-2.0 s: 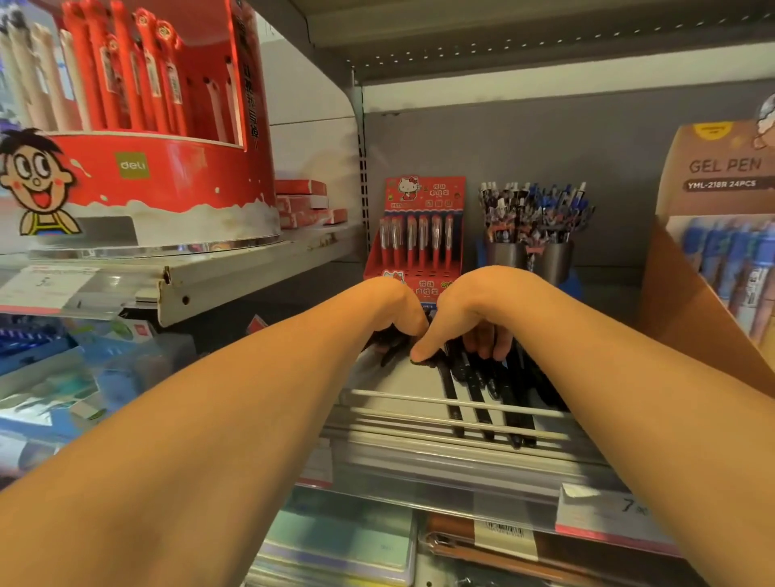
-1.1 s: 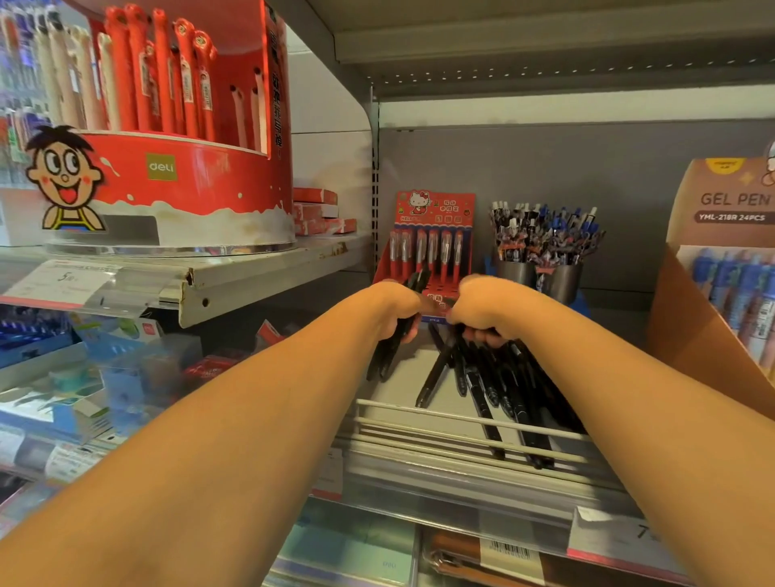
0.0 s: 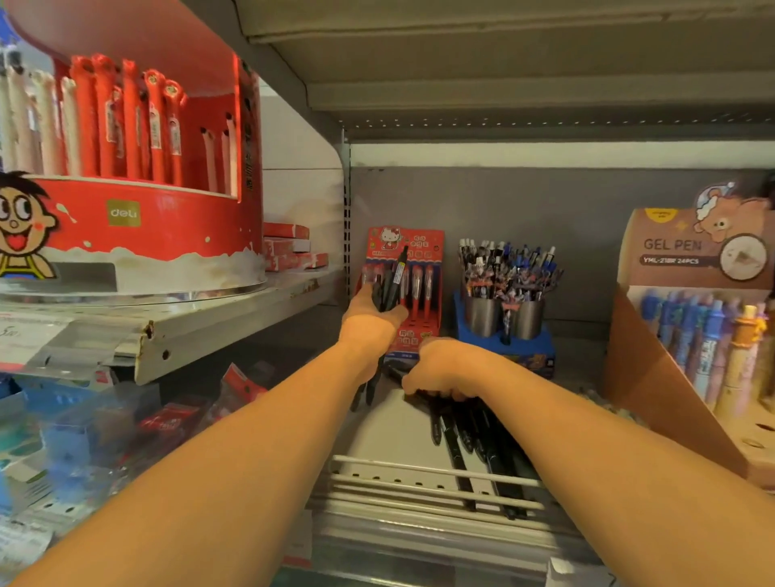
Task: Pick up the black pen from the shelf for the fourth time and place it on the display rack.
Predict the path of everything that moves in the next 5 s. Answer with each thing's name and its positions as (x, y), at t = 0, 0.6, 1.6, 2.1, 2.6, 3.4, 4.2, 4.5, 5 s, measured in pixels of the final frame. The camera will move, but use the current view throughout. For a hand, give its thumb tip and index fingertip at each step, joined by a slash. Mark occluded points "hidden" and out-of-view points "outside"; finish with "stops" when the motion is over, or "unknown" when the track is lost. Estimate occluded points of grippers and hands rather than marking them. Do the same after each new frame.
bunch of black pens: (381, 317) (369, 357) (366, 320) (380, 346) (370, 333) outside outside outside outside
black pen: hidden hidden (434, 415) (424, 320) (435, 334) (30, 137) outside outside outside
left hand: (399, 307)/(386, 290) (384, 298)/(373, 314) (383, 295)/(366, 292) (407, 310)/(396, 322) (393, 290)/(388, 296) outside outside outside outside
right hand: (412, 387)/(422, 385) (397, 335)/(392, 348) (421, 391)/(442, 389) (407, 333)/(415, 342) (420, 286)/(421, 303) outside outside outside outside

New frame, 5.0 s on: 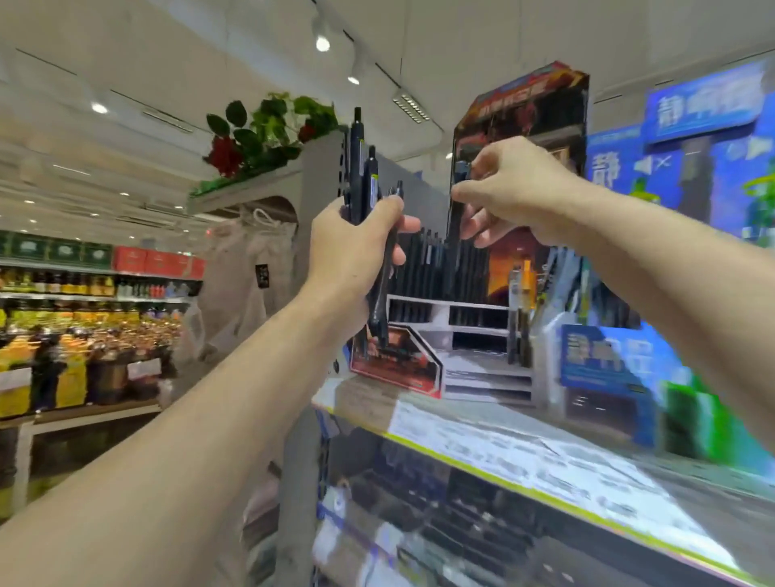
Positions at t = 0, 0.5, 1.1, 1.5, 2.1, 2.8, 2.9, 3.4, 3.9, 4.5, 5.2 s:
bunch of black pens: (368, 218) (336, 203) (339, 211) (332, 217) (335, 228) (342, 228) (342, 230) (331, 230) (331, 231) (332, 229) (345, 244)
black pen: (455, 230) (387, 239) (382, 241) (380, 244) (381, 257) hidden hidden hidden hidden hidden hidden
black pen: hidden (350, 237) (352, 245) (344, 250) (345, 260) (355, 262) (373, 242) (394, 243) (393, 246) (389, 256) hidden
left hand: (390, 196)/(390, 208) (352, 193)/(361, 204) (356, 198)/(363, 206) (349, 204)/(355, 213) (353, 212)/(359, 218) (361, 208)/(371, 221) (361, 210)/(370, 222) (346, 209)/(349, 213) (349, 208)/(355, 217) (351, 209)/(355, 217) (369, 206)/(382, 215)
right hand: (455, 196)/(458, 194) (385, 211)/(393, 201) (375, 213)/(387, 202) (374, 219)/(384, 203) (371, 223)/(382, 228) (368, 201)/(366, 212) (385, 189)/(383, 200) (395, 194)/(397, 199) (388, 204)/(391, 210) (380, 215)/(390, 221) (371, 222)/(360, 221)

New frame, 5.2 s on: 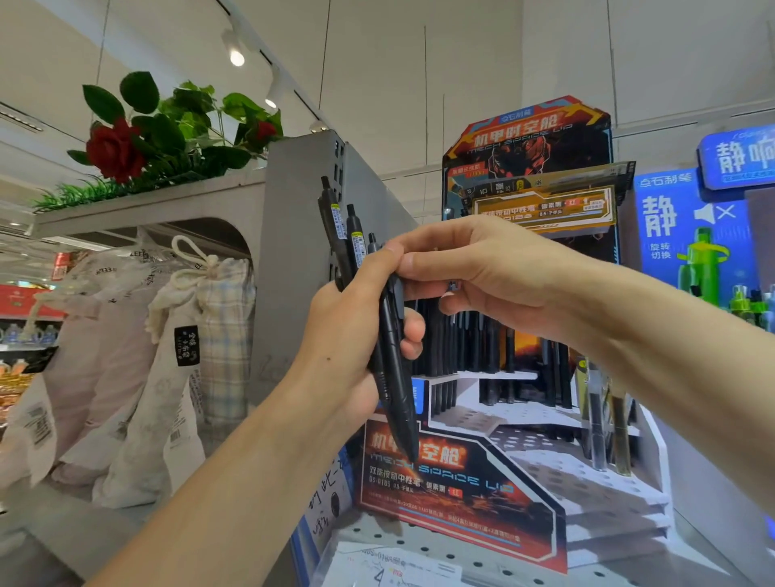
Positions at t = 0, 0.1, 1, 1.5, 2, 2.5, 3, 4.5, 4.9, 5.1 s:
bunch of black pens: (363, 303) (367, 304) (325, 283) (327, 284) (341, 287) (350, 289) (401, 279) (446, 255) stops
black pen: (397, 357) (400, 352) (444, 286) (435, 297) (431, 306) (428, 325) hidden hidden hidden hidden
black pen: hidden hidden hidden hidden hidden hidden (439, 335) (511, 345) (503, 350) (499, 375)
left hand: (406, 244)/(430, 259) (411, 245)/(439, 261) (355, 234)/(376, 265) (360, 235)/(366, 267) (379, 242)/(385, 271) (391, 250)/(395, 277) (443, 220)/(444, 269) (479, 232)/(515, 250) (483, 226)/(496, 229) (482, 230)/(499, 231)
right hand: (402, 269)/(384, 265) (404, 268)/(386, 272) (458, 212)/(457, 206) (444, 225)/(442, 219) (434, 258)/(432, 252) (427, 261)/(425, 258) (441, 233)/(422, 249) (506, 284)/(505, 286) (503, 291)/(500, 296) (499, 318)/(498, 322)

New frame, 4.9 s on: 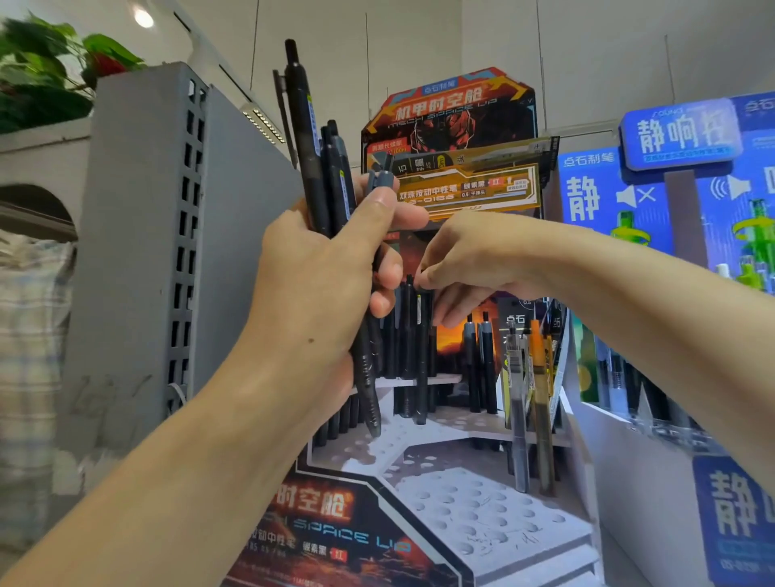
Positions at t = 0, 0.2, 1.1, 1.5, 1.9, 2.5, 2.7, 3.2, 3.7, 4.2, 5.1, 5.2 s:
bunch of black pens: (335, 230) (336, 234) (321, 243) (327, 248) (334, 247) (344, 241) (348, 237) (349, 231) (356, 231) (353, 238) (352, 256) (352, 254)
black pen: (423, 351) (418, 381) (422, 355) (423, 369) (418, 387) stops
black pen: hidden hidden hidden hidden hidden hidden (396, 291) (408, 262) (474, 239) (451, 343) stops
left hand: (382, 196)/(398, 199) (381, 200)/(401, 201) (366, 203)/(383, 205) (370, 206)/(381, 200) (378, 204)/(395, 203) (384, 192)/(419, 207) (388, 189)/(417, 194) (379, 178)/(411, 194) (401, 179)/(452, 198) (392, 189)/(410, 179) (385, 206)/(402, 189) (386, 207)/(404, 189)
right hand: (423, 282)/(420, 288) (418, 314)/(418, 318) (428, 292)/(432, 293) (427, 310)/(432, 315) (416, 318)/(422, 325) (396, 299)/(402, 297) (400, 324)/(383, 314) (405, 315)/(396, 311) (450, 272)/(448, 266) (437, 319)/(447, 310) (445, 317)/(447, 310) (445, 321)/(450, 314)

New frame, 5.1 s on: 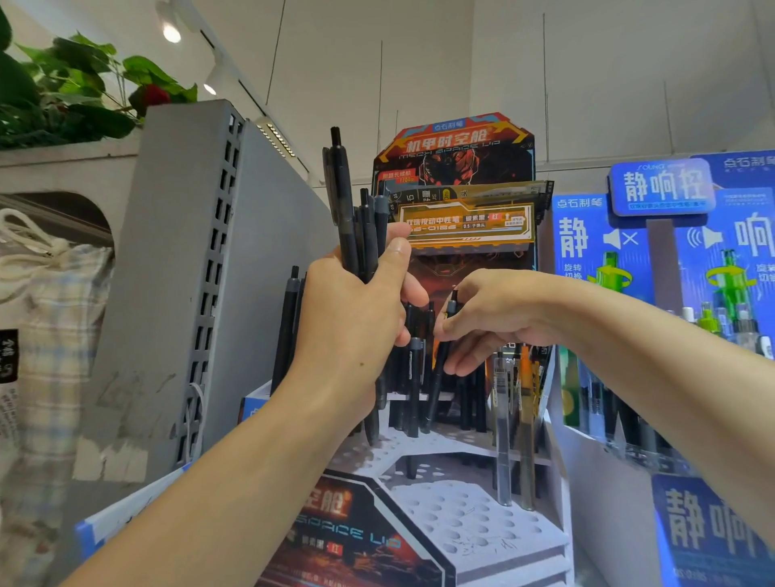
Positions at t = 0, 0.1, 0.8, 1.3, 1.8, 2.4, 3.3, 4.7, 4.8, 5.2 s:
bunch of black pens: (362, 278) (363, 276) (373, 283) (388, 309) (396, 314) (391, 296) (395, 309) (399, 303) (401, 305) (410, 300)
black pen: (442, 359) (445, 364) (435, 396) (434, 402) (434, 402) (434, 402) (434, 402) hidden hidden hidden
black pen: hidden hidden hidden (403, 315) (448, 243) (454, 356) (452, 382) (454, 403) stops
black pen: hidden hidden hidden hidden hidden hidden hidden (476, 312) (469, 339) (467, 360)
left hand: (395, 237)/(411, 222) (396, 237)/(412, 222) (406, 229)/(411, 245) (427, 257)/(426, 253) (421, 258)/(431, 261) (415, 238)/(437, 244) (417, 233)/(436, 250) (417, 270)/(433, 282) (422, 268)/(442, 283) (433, 282)/(459, 315)
right hand: (441, 338)/(444, 331) (442, 341)/(446, 335) (443, 339)/(443, 343) (411, 249)/(412, 268) (466, 188)/(453, 206) (454, 313)/(453, 317) (455, 346)/(454, 345) (481, 232)/(480, 242) (465, 265)/(469, 274) (457, 292)/(465, 298)

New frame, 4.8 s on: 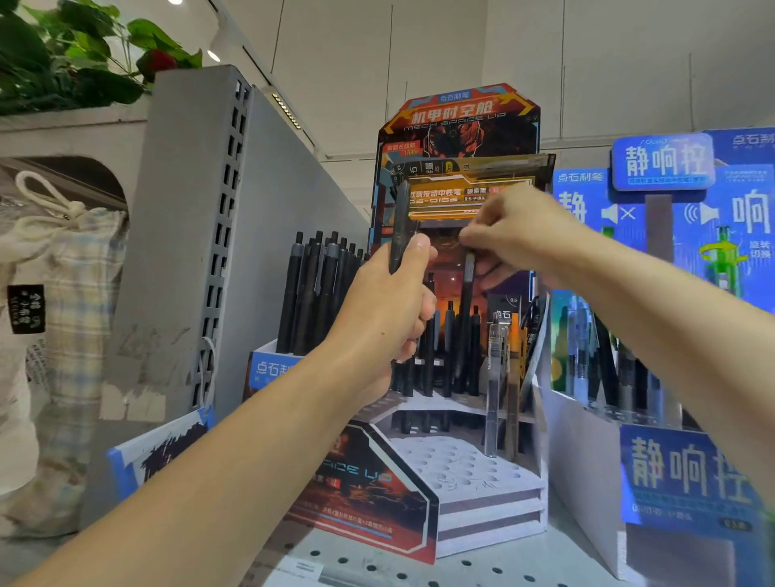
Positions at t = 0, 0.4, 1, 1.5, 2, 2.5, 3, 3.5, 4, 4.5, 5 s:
black pen: (465, 309) (463, 329) (461, 359) hidden hidden hidden hidden hidden hidden hidden hidden
black pen: hidden hidden hidden (412, 273) (444, 248) (454, 315) (456, 332) (457, 344) (458, 357) hidden hidden
black pen: hidden hidden hidden hidden (396, 255) (398, 252) (401, 245) (401, 262) (432, 258) (457, 278) (455, 323)
left hand: (421, 237)/(439, 252) (431, 251)/(454, 283) (426, 245)/(448, 278) (419, 247)/(436, 248) (418, 250)/(421, 263) (418, 225)/(432, 264) (405, 231)/(422, 275) (397, 272)/(417, 269) (422, 266)/(443, 267) (446, 291)/(451, 300) (558, 585)/(555, 546)
right hand: (464, 238)/(468, 246) (456, 264)/(463, 270) (446, 293)/(460, 296) (429, 229)/(418, 249) (475, 195)/(478, 202) (454, 265)/(465, 258) (452, 279)/(465, 274) (452, 297)/(465, 299) (445, 211)/(430, 235) (460, 226)/(452, 233) (456, 283)/(458, 282)

